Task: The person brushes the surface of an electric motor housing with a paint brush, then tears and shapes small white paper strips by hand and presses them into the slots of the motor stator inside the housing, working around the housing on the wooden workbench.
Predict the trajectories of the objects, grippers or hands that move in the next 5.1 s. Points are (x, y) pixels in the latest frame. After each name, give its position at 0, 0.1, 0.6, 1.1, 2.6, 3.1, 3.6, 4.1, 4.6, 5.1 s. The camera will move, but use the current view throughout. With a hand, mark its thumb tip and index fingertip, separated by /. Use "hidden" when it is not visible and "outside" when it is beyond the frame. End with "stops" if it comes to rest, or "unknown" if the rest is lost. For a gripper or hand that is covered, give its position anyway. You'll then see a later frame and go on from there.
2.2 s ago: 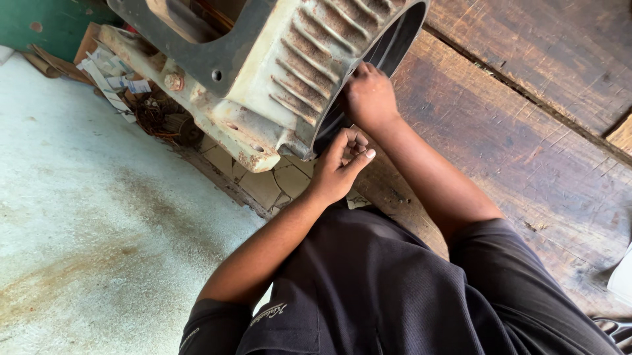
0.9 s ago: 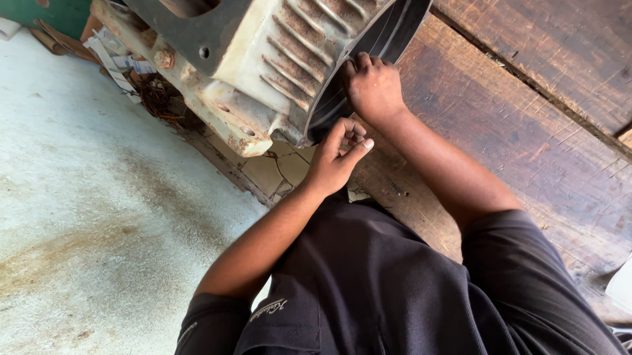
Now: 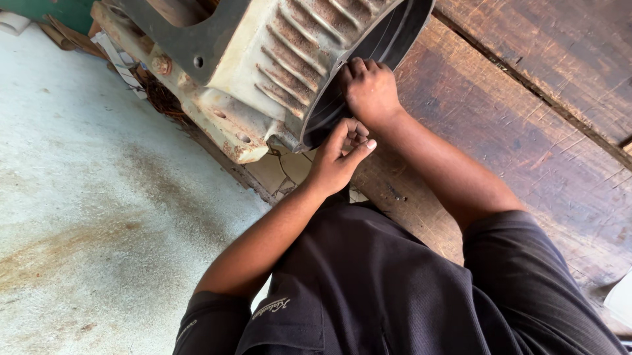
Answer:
left hand: (371, 144)/(364, 134) (372, 144)/(365, 134) (374, 139)/(366, 131) (374, 138)/(366, 129) (377, 140)/(369, 130) (374, 140)/(366, 130) (374, 151)/(367, 141) (258, 186)/(268, 176) (193, 101)/(199, 100) (240, 13)/(248, 19)
right hand: (348, 82)/(351, 71) (345, 81)/(346, 70) (357, 73)/(362, 62) (354, 74)/(366, 52) (347, 68)/(353, 60) (341, 72)/(342, 61) (344, 64)/(348, 55) (279, 196)/(276, 197) (183, 129)/(174, 116) (184, 59)/(184, 41)

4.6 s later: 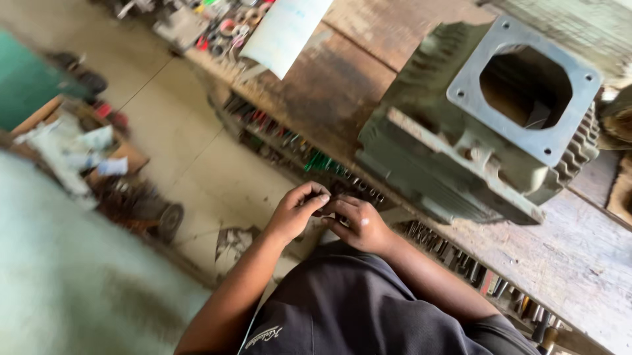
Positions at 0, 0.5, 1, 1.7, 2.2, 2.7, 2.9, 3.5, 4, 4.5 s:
left hand: (324, 198)/(327, 198) (344, 131)/(344, 136) (420, 159)/(413, 166) (425, 177)/(417, 181) (419, 178)/(413, 184) (417, 174)/(417, 182) (417, 166)/(416, 177) (327, 181)/(321, 183) (428, 288)/(428, 294) (475, 302)/(471, 303)
right hand: (328, 223)/(324, 211) (308, 162)/(310, 148) (335, 150)/(351, 143) (325, 136)/(339, 136) (330, 137)/(344, 136) (327, 133)/(341, 131) (326, 131)/(341, 126) (315, 161)/(329, 152) (436, 298)/(447, 298) (517, 353)/(522, 353)

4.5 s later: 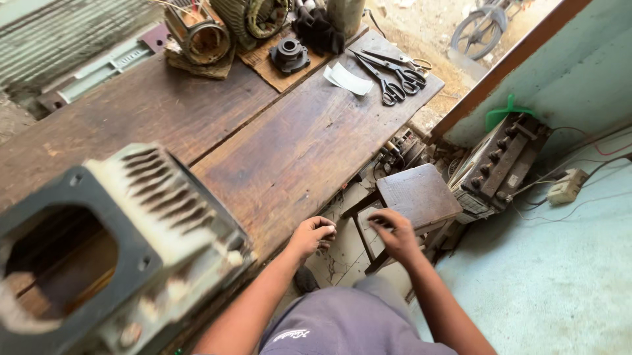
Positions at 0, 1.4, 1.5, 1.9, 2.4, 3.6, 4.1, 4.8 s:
white paper strip: (351, 78) (347, 84) (353, 78) (322, 184) (303, 220) (301, 160) (291, 139) (291, 130)
left hand: (332, 226)/(334, 227) (314, 176)/(316, 180) (312, 173)/(315, 177) (299, 195)/(301, 191) (278, 215)/(280, 213) (277, 174)/(275, 172) (273, 166)/(270, 165) (274, 158)/(267, 155)
right hand: (369, 223)/(370, 217) (337, 89)/(340, 84) (338, 83)/(344, 78) (330, 191)/(319, 181) (313, 231)/(292, 208) (299, 175)/(287, 159) (294, 157)/(278, 142) (292, 149)/(276, 134)

